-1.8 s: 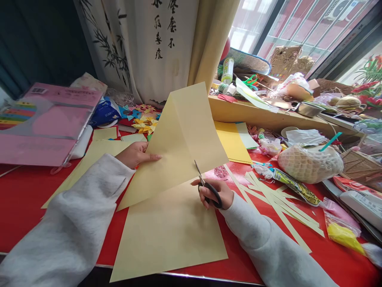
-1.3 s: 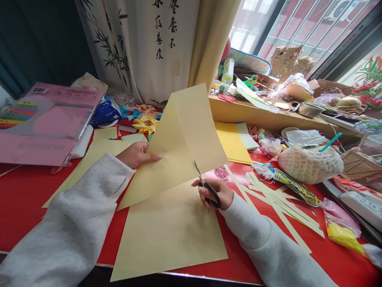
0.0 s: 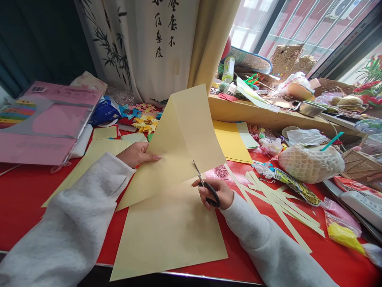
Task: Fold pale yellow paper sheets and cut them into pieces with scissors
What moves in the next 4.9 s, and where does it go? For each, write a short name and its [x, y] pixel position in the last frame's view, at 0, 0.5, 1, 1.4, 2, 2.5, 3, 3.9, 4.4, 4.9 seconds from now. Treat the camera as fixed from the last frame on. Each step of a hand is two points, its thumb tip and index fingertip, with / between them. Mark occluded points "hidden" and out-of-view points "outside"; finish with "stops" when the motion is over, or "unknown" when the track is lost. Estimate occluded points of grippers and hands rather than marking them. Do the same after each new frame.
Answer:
pale yellow creased paper sheet: [174, 152] [174, 156] [176, 160] [176, 160] [176, 160] [177, 167] [177, 167] [176, 171] [176, 180] [174, 184]
left hand: [163, 158]/[166, 152] [163, 160]/[167, 154] [166, 163]/[170, 157] [166, 163]/[170, 156] [166, 163]/[170, 156] [167, 168]/[173, 160] [169, 169]/[173, 163] [166, 171]/[172, 167] [169, 178]/[177, 173] [177, 168]/[181, 166]
right hand: [197, 188]/[194, 188] [198, 187]/[193, 188] [196, 187]/[205, 196] [196, 187]/[206, 196] [195, 189]/[202, 195] [196, 187]/[204, 196] [196, 189]/[205, 196] [198, 188]/[203, 195] [200, 186]/[206, 195] [199, 188]/[202, 196]

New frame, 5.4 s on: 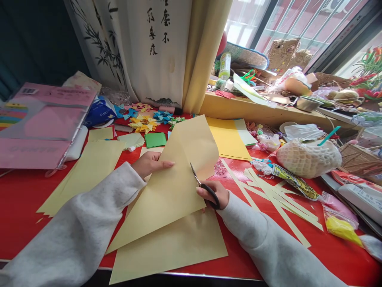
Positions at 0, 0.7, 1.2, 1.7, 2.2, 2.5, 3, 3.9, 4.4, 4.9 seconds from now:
pale yellow creased paper sheet: [170, 187] [170, 187] [170, 188] [168, 191] [168, 193] [169, 198] [169, 201] [171, 207] [172, 210] [173, 214]
left hand: [175, 164]/[176, 163] [175, 164]/[176, 164] [175, 164]/[175, 164] [175, 165]/[175, 166] [176, 168]/[176, 168] [177, 170]/[178, 171] [179, 173]/[180, 173] [181, 174]/[184, 173] [183, 178]/[186, 177] [184, 182]/[188, 180]

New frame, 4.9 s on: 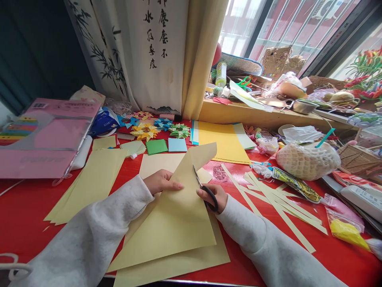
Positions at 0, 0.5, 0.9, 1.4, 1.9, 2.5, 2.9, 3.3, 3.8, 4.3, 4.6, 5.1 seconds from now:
pale yellow creased paper sheet: [174, 219] [175, 222] [175, 225] [175, 228] [175, 229] [175, 230] [176, 233] [176, 234] [176, 235] stops
left hand: [184, 187]/[188, 186] [185, 190]/[189, 188] [186, 193]/[191, 191] [187, 197]/[192, 194] [187, 198]/[190, 198] [187, 200]/[191, 199] [187, 201]/[191, 200] [188, 202]/[193, 201] [188, 204]/[194, 202] [188, 205]/[195, 203] stops
right hand: [194, 192]/[199, 199] [194, 191]/[200, 199] [195, 192]/[199, 198] [195, 193]/[197, 196] [195, 193]/[196, 195] [197, 192]/[199, 196] [199, 191]/[200, 195] stops

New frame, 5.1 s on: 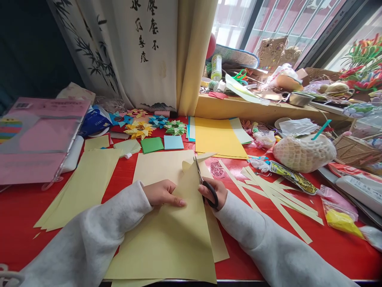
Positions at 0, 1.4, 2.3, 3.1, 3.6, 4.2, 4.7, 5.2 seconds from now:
black-handled scissors: [203, 183] [212, 176] [257, 181] stops
pale yellow creased paper sheet: [173, 238] [169, 234] [169, 234] [168, 237] [170, 236] [171, 267] outside [237, 286]
pale yellow rectangular paper strip: hidden [176, 163] [182, 172] [172, 174] [170, 176] [164, 191] [160, 210] [159, 235]
left hand: [187, 205]/[193, 203] [185, 200]/[192, 197] [174, 186]/[173, 163] [161, 162]/[170, 161] [161, 158]/[163, 147] [156, 159]/[158, 140] [161, 160]/[163, 154] [151, 153]/[156, 150]
right hand: [197, 188]/[195, 190] [207, 177]/[198, 174] [239, 158]/[240, 160] [198, 184]/[195, 168] [186, 206]/[191, 174] [204, 208]/[203, 208] [237, 250]/[229, 246] [229, 243]/[224, 240]

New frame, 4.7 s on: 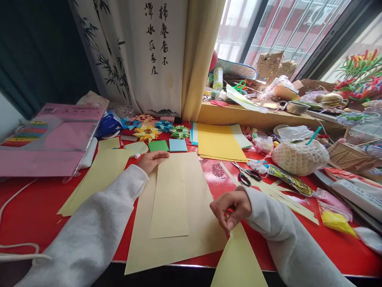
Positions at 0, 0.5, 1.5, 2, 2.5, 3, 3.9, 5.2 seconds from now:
pale yellow creased paper sheet: [238, 263] [234, 263] [202, 199] [202, 191] [200, 180] [200, 163] [183, 174] [176, 172]
pale yellow rectangular paper strip: [170, 195] [171, 210] stops
left hand: [168, 159]/[169, 154] [159, 152]/[163, 150] [166, 199]/[185, 170] [169, 188]/[183, 172] [172, 163]/[174, 166] [170, 162]/[173, 159] [156, 146]/[157, 147] [144, 142]/[147, 138]
right hand: [234, 231]/[228, 232] [228, 226]/[224, 228] [221, 165]/[220, 164] [228, 157]/[227, 159] [232, 153]/[224, 157] [223, 165]/[221, 159] [212, 189]/[209, 188] [212, 190]/[204, 188]

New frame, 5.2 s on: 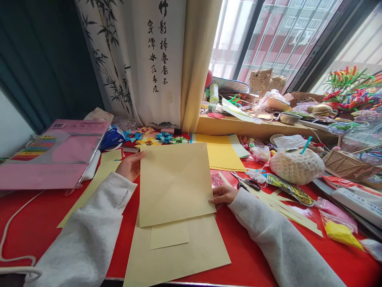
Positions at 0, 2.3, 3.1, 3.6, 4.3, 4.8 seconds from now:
pale yellow creased paper sheet: [175, 183] [193, 175] [208, 213] [203, 228] [206, 229] [206, 230]
left hand: [145, 154]/[148, 150] [160, 172]/[168, 167] [189, 190]/[198, 184] [186, 180]/[187, 174] [187, 183]/[189, 177] [187, 185]/[189, 178]
right hand: [211, 201]/[204, 199] [232, 163]/[213, 167] [211, 178]/[207, 174] [208, 182]/[201, 177] [210, 180]/[203, 185] [209, 181]/[203, 184]

